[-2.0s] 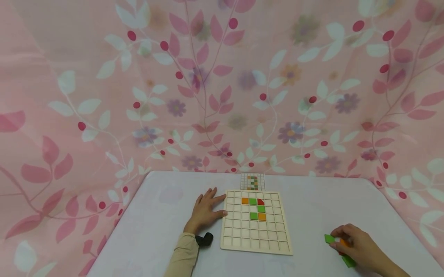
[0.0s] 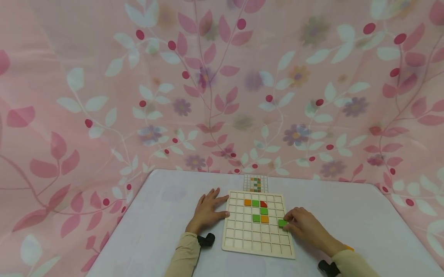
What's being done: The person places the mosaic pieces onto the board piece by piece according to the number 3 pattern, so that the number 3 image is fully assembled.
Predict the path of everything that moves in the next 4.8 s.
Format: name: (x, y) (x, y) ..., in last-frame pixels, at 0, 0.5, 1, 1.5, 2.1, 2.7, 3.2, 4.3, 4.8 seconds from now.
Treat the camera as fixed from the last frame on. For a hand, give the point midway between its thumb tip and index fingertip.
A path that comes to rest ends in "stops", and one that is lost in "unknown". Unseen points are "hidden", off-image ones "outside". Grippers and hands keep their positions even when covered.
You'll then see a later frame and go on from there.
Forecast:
green square mosaic tile: (282, 223) (273, 226) (273, 225) (271, 223) (269, 226) (265, 227) stops
right hand: (283, 226) (273, 230) (273, 228) (271, 226) (270, 228) (265, 231) (266, 231) (287, 228) (330, 236)

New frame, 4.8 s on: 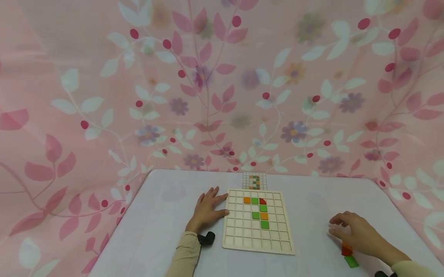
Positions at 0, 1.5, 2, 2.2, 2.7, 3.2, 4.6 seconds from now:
red quarter-circle mosaic tile: (346, 251) (335, 253) (334, 251) (334, 251) (332, 250) (327, 243) (280, 233)
right hand: (329, 231) (333, 251) (329, 255) (332, 255) (332, 255) (328, 249) (279, 236)

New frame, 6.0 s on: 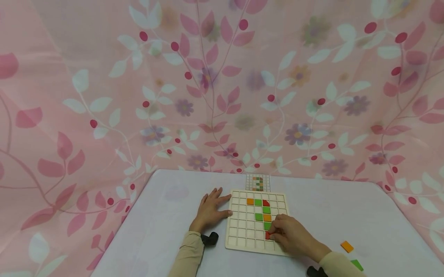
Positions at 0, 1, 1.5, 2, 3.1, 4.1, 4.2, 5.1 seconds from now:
green square mosaic tile: (357, 265) (357, 265) (357, 265) (357, 265) (355, 264) (354, 258) (354, 257) (325, 244)
right hand: (268, 238) (268, 239) (294, 237) (330, 237) (360, 264) (358, 262) (357, 261) (328, 248)

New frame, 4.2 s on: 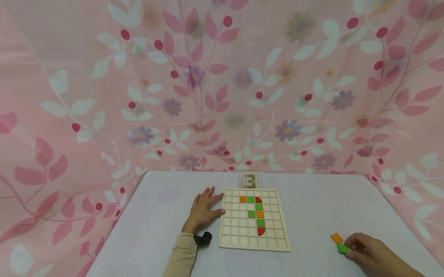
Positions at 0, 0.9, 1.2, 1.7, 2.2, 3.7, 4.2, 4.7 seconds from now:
green square mosaic tile: (343, 249) (315, 238) (302, 234) (284, 231) (270, 229) (252, 232) stops
right hand: (347, 253) (319, 241) (305, 238) (285, 235) (272, 234) (253, 236) stops

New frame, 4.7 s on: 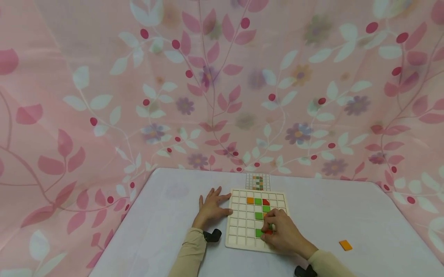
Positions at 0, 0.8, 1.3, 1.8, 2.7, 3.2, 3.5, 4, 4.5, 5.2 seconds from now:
orange square mosaic tile: (345, 245) (345, 245) (345, 245) (345, 247) (345, 248) (342, 252) (342, 253) (340, 252) (329, 248) (306, 238)
right hand: (262, 237) (260, 235) (274, 221) (308, 226) (338, 250) (340, 254) (343, 255) (343, 254) (331, 251) (308, 242)

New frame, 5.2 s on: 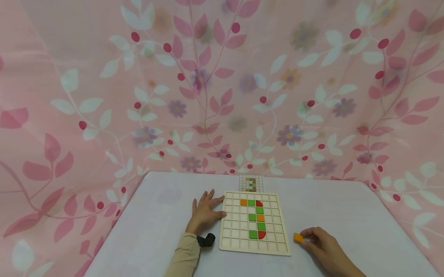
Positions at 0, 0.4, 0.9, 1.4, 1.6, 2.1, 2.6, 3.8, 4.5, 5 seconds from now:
orange square mosaic tile: (298, 238) (286, 235) (273, 229) (261, 230) (257, 231) (248, 234) (245, 233) stops
right hand: (301, 241) (287, 238) (274, 232) (263, 233) (258, 235) (249, 237) (246, 238) stops

